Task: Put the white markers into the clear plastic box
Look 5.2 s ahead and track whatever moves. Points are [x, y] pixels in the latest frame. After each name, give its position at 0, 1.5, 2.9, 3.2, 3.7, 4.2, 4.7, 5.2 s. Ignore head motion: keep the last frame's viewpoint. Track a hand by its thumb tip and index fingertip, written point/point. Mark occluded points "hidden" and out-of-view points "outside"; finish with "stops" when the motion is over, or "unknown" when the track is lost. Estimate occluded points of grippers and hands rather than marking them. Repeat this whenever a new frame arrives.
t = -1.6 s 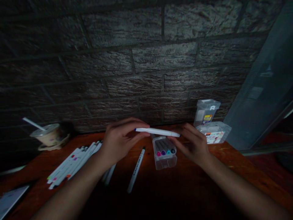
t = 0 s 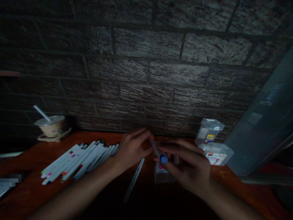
white marker with blue ends: [157, 150] [169, 133] [163, 157] [163, 157] [163, 157] [165, 155] [164, 155] [163, 158]
left hand: [153, 142]/[153, 143] [160, 144]/[161, 138] [155, 146]/[160, 144] stops
right hand: [159, 158]/[157, 149] [178, 122]/[179, 129] [165, 167]/[162, 156] [165, 168]/[162, 156] [166, 172]/[165, 160] [168, 169]/[167, 159] [168, 170]/[167, 160] [166, 173]/[164, 162]

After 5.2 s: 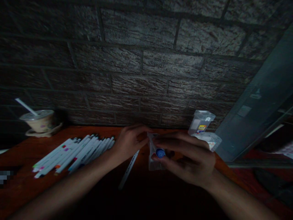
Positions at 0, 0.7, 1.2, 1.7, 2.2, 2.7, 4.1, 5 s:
white marker with blue ends: [156, 145] [154, 146] [155, 146] [155, 146] [153, 146] [153, 147] [155, 141] [166, 126]
right hand: [157, 157]/[154, 147] [156, 159]/[153, 147] [156, 159]/[154, 146] [155, 158]/[154, 146] [154, 160]/[156, 141] [155, 162]/[156, 145] [157, 154]/[158, 143] [173, 124]/[177, 117]

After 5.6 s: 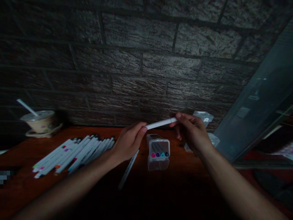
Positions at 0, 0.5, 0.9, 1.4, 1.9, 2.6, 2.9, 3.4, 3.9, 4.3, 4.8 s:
white marker with blue ends: [161, 123] [157, 133] [159, 143] [159, 147] [159, 145] [162, 149] [161, 159] [160, 148] [159, 156] [158, 152] [155, 145]
left hand: [145, 128]/[149, 131] [141, 132]/[145, 131] [141, 150]/[145, 145] [144, 156]/[148, 150] [145, 154]/[150, 146] [148, 158]/[150, 155] [148, 159]/[150, 158] [143, 154]/[149, 147] [146, 155]/[149, 151] [140, 150]/[144, 144] [135, 145]/[139, 144]
right hand: [176, 113]/[173, 120] [178, 133]/[172, 130] [177, 137]/[172, 134] [177, 136]/[173, 136] [176, 137]/[171, 134] [170, 150]/[169, 147] [166, 165]/[166, 158] [173, 146]/[172, 143] [164, 163]/[163, 157] [168, 159]/[167, 154] [169, 147]/[168, 141]

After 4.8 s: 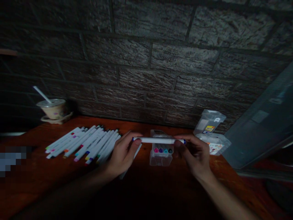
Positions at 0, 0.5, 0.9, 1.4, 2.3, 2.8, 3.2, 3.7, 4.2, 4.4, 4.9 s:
white marker with blue ends: [158, 141] [157, 143] [156, 141] [160, 144] [161, 156] [144, 149] [142, 151] [136, 135] [135, 125] [141, 125] [150, 128]
left hand: [138, 139]/[142, 138] [135, 140]/[135, 156] [136, 137]/[136, 153] [148, 154]/[145, 149] [149, 154]/[152, 150] [144, 149]/[149, 143] [144, 148]/[149, 143] [144, 145]/[146, 140] [141, 136]/[143, 129] [140, 135]/[145, 128] [144, 137]/[149, 135]
right hand: [173, 144]/[173, 138] [176, 137]/[172, 145] [173, 140]/[171, 139] [176, 138]/[174, 134] [167, 161]/[169, 148] [168, 156]/[164, 148] [168, 155]/[162, 148] [168, 154]/[161, 148] [167, 155]/[161, 150] [167, 154]/[162, 148] [169, 150]/[165, 144]

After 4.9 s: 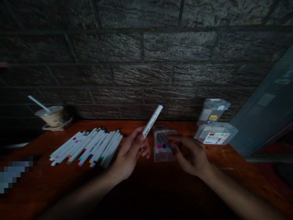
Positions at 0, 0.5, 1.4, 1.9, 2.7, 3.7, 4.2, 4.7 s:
white marker with blue ends: [151, 124] [160, 134] [185, 141] [174, 144] [161, 142] stops
left hand: [145, 135]/[150, 132] [151, 140]/[156, 144] [138, 131]/[146, 133] [151, 146]/[154, 137] [152, 151]/[155, 139] [141, 133]/[146, 135] [131, 122]/[131, 125] [119, 152]/[115, 153]
right hand: [172, 146]/[168, 139] [177, 137]/[182, 114] [203, 147]/[204, 139] [181, 152]/[181, 149] [161, 145]/[162, 143] [169, 159]/[160, 152] [176, 156]/[165, 148] [173, 156]/[164, 148]

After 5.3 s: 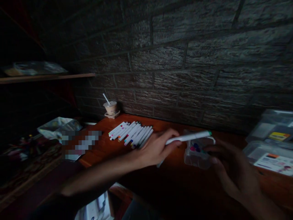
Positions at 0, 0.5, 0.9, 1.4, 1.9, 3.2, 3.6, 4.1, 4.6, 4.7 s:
white marker with green ends: [188, 137] [190, 152] [189, 155] [187, 149] [187, 147] [187, 148] [187, 149] [185, 151] stops
left hand: [177, 141]/[177, 138] [178, 147]/[180, 145] [175, 150]/[178, 149] [169, 141]/[173, 146] [166, 141]/[173, 141] [171, 144]/[173, 143] [173, 145]/[174, 145] [175, 146]/[173, 148] [167, 141]/[172, 147] [169, 142]/[172, 148]
right hand: [213, 157]/[215, 137] [207, 154]/[203, 156] [203, 161]/[202, 159] [207, 152]/[201, 154] [206, 151]/[202, 148] [203, 155]/[202, 148] [202, 155]/[202, 151] [200, 157]/[199, 151] [207, 153]/[201, 154] [204, 154]/[202, 157]

